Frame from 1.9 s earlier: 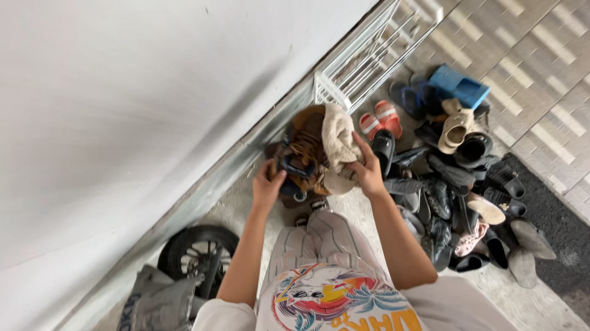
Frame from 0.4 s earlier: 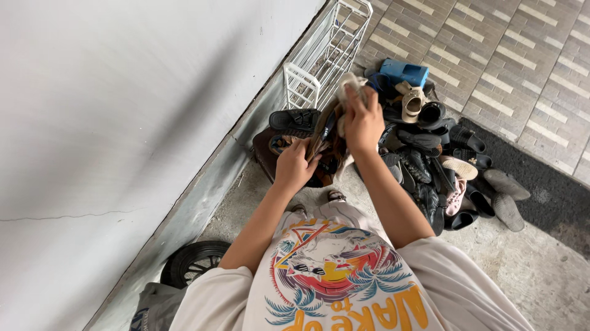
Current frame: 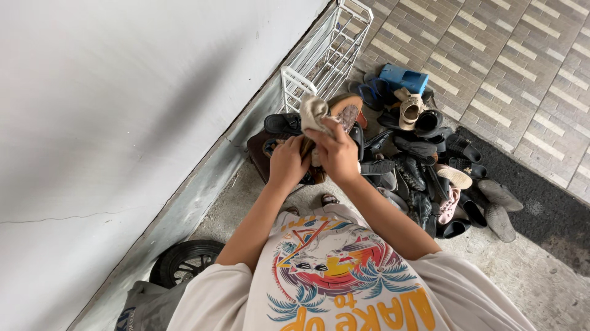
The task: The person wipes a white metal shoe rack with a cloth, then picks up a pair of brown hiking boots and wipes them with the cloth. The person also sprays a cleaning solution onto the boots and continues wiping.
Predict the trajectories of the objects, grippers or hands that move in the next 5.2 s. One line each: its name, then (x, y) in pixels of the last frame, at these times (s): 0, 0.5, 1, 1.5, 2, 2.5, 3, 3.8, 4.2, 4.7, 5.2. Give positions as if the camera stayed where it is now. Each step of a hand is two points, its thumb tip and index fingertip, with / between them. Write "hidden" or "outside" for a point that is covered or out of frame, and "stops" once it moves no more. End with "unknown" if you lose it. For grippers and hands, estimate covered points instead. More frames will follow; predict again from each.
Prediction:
brown hiking boot: (330, 129) (330, 142) (327, 134) (344, 140) (345, 139) (327, 136) (320, 140) (323, 136) (322, 130) (335, 129) (334, 120)
beige cleaning cloth: (314, 116) (355, 98) (335, 121) (370, 118) (361, 128) (358, 153) (339, 135) (346, 137) (351, 162) (356, 138) (359, 146)
left hand: (308, 154)/(302, 138) (317, 159)/(310, 146) (316, 141)/(310, 134) (333, 152)/(327, 141) (330, 154)/(326, 143) (310, 149)/(305, 139) (303, 156)/(298, 145) (303, 150)/(300, 141) (304, 144)/(302, 140) (327, 149)/(312, 123) (320, 142)/(311, 128)
right hand: (320, 140)/(310, 130) (355, 110)/(356, 92) (339, 145)/(338, 124) (374, 121)/(387, 99) (359, 147)/(363, 124) (360, 155)/(351, 134) (340, 160)/(332, 135) (348, 155)/(345, 134) (364, 161)/(349, 149) (365, 125)/(375, 110) (367, 128)/(372, 104)

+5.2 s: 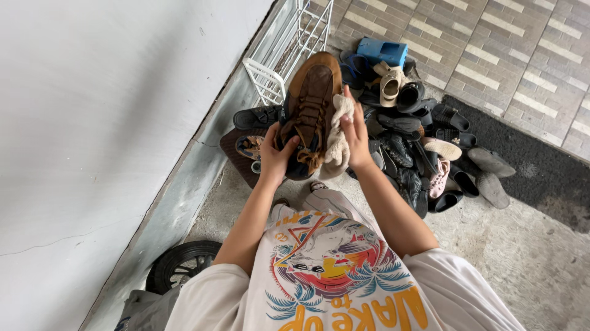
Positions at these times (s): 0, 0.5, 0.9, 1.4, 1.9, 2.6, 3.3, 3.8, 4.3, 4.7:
brown hiking boot: (310, 112) (312, 125) (302, 119) (316, 130) (326, 125) (324, 141) (328, 138) (289, 107) (298, 120) (320, 142)
beige cleaning cloth: (338, 136) (346, 118) (326, 147) (326, 112) (318, 137) (342, 126) (341, 129) (340, 161) (348, 131) (344, 128)
left hand: (298, 137)/(289, 123) (301, 147)/(291, 132) (296, 140)/(279, 119) (298, 147)/(295, 129) (307, 149)/(298, 125) (309, 158)/(304, 131) (313, 153)/(311, 129) (277, 129)/(263, 111) (282, 140)/(272, 118) (311, 157)/(309, 133)
right hand: (344, 116)/(345, 90) (351, 111)/(356, 97) (326, 153)/(322, 136) (317, 137)/(322, 110) (320, 155)/(314, 137) (344, 145)/(337, 126) (338, 138)/(339, 118) (334, 153)/(332, 135) (354, 129)/(362, 102) (326, 127)/(353, 104)

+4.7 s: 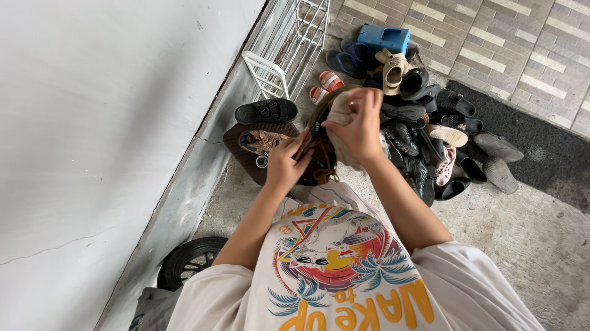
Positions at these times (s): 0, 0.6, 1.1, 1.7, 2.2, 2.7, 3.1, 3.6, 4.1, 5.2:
brown hiking boot: (319, 136) (319, 134) (310, 119) (311, 122) (321, 122) (328, 133) (334, 117) (335, 132) (328, 117) (302, 90)
beige cleaning cloth: (343, 121) (341, 124) (338, 131) (376, 111) (333, 122) (365, 106) (325, 132) (372, 101) (321, 125) (329, 125)
left hand: (311, 152)/(308, 128) (308, 149)/(300, 128) (292, 139)/(281, 120) (294, 141)/(282, 119) (306, 147)/(298, 124) (311, 153)/(307, 128) (311, 140)/(309, 115) (317, 147)/(321, 127) (304, 141)/(305, 122) (283, 117)/(272, 102)
right hand: (325, 121)/(352, 97) (336, 134)/(337, 110) (335, 146)/(346, 123) (374, 104)/(410, 95) (325, 140)/(328, 118) (361, 112)/(374, 87) (324, 149)/(318, 128) (369, 105)/(376, 84) (319, 134)/(315, 116) (333, 131)/(331, 108)

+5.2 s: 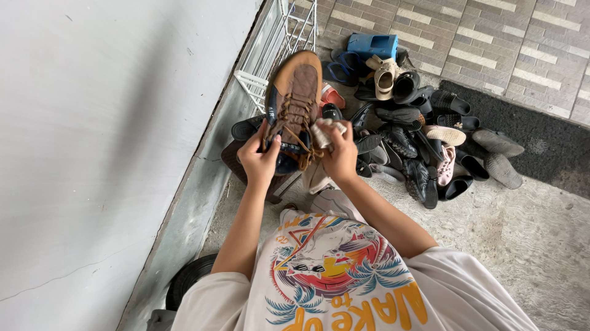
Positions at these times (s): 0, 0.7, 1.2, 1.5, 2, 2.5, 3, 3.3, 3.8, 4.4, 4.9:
brown hiking boot: (293, 109) (289, 107) (298, 107) (314, 153) (314, 151) (299, 127) (300, 125) (302, 135) (311, 133) (317, 138) (315, 143)
beige cleaning cloth: (323, 140) (323, 150) (341, 141) (348, 142) (357, 143) (339, 137) (319, 145) (350, 140) (369, 143) (353, 131) (352, 126)
left hand: (277, 135)/(266, 121) (276, 134)/(258, 119) (298, 139)/(282, 124) (302, 154)/(300, 118) (303, 158)/(300, 139) (297, 131)/(293, 134) (301, 130)/(299, 129) (282, 146)/(292, 135) (292, 151)/(303, 132) (313, 159)/(311, 141) (306, 160)/(305, 145)
right hand: (327, 145)/(322, 123) (325, 158)/(321, 139) (329, 145)/(340, 123) (347, 155)/(341, 137) (348, 156)/(350, 140) (333, 148)/(336, 127) (317, 159)/(312, 137) (346, 148)/(347, 131) (369, 139)/(376, 125) (350, 142)/(349, 124) (352, 140)/(344, 120)

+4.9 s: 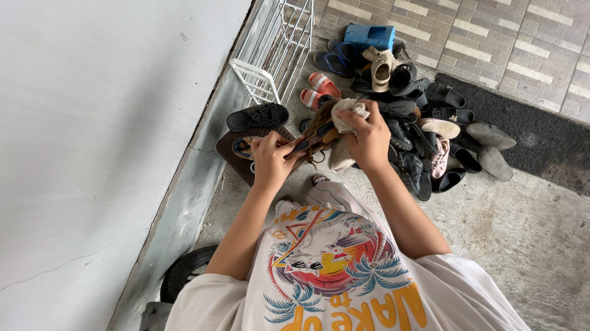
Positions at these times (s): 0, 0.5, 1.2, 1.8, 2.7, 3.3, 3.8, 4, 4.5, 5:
brown hiking boot: (312, 136) (314, 146) (304, 146) (299, 149) (293, 142) (301, 141) (304, 144) (292, 134) (308, 148) (296, 129)
beige cleaning cloth: (348, 118) (356, 116) (340, 161) (322, 121) (333, 121) (344, 117) (338, 123) (311, 143) (321, 134) (299, 151)
left hand: (302, 153)/(301, 138) (298, 148)/(292, 143) (288, 150)/(287, 147) (282, 149)/(280, 150) (277, 143)/(283, 147) (288, 144)/(290, 156) (290, 144)/(293, 151) (278, 137)/(285, 145) (301, 148)/(298, 149) (282, 132)/(283, 142)
right hand: (349, 132)/(340, 112) (351, 125)/(371, 98) (336, 142)/(327, 137) (326, 134)/(315, 124) (327, 125)/(332, 109) (343, 117)/(348, 105) (334, 136)/(338, 120) (315, 162)/(311, 146) (325, 142)/(317, 124) (301, 169)/(298, 152)

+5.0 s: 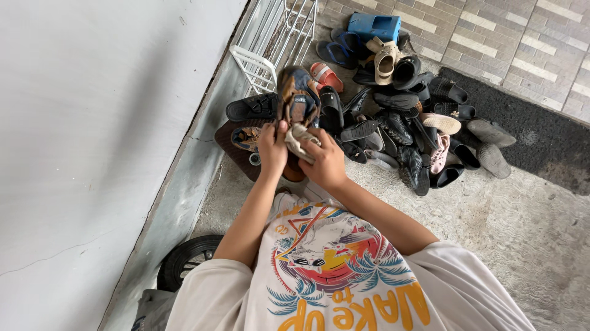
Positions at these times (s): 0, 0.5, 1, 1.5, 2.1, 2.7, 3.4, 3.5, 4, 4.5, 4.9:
brown hiking boot: (298, 120) (302, 122) (290, 111) (293, 117) (306, 125) (278, 112) (272, 110) (280, 105) (302, 148) (308, 137) (309, 140)
beige cleaning cloth: (301, 142) (319, 141) (308, 147) (307, 161) (348, 116) (328, 133) (327, 147) (328, 148) (346, 135) (362, 113) (321, 112)
left hand: (284, 123)/(284, 133) (288, 126)/(289, 136) (274, 121)/(279, 132) (277, 126)/(281, 138) (284, 129)/(287, 146) (261, 120)/(272, 130) (256, 127)/(269, 130) (268, 128)/(273, 122) (304, 141)/(291, 120) (302, 128)/(285, 133) (302, 128)/(293, 128)
right hand: (303, 161)/(300, 143) (323, 150)/(311, 141) (315, 166)/(307, 150) (316, 177)/(303, 164) (346, 125)/(350, 106) (327, 136)/(335, 124) (310, 154)/(327, 128) (313, 151)/(322, 131) (338, 154)/(340, 124) (358, 116)/(373, 98) (326, 126)/(317, 105)

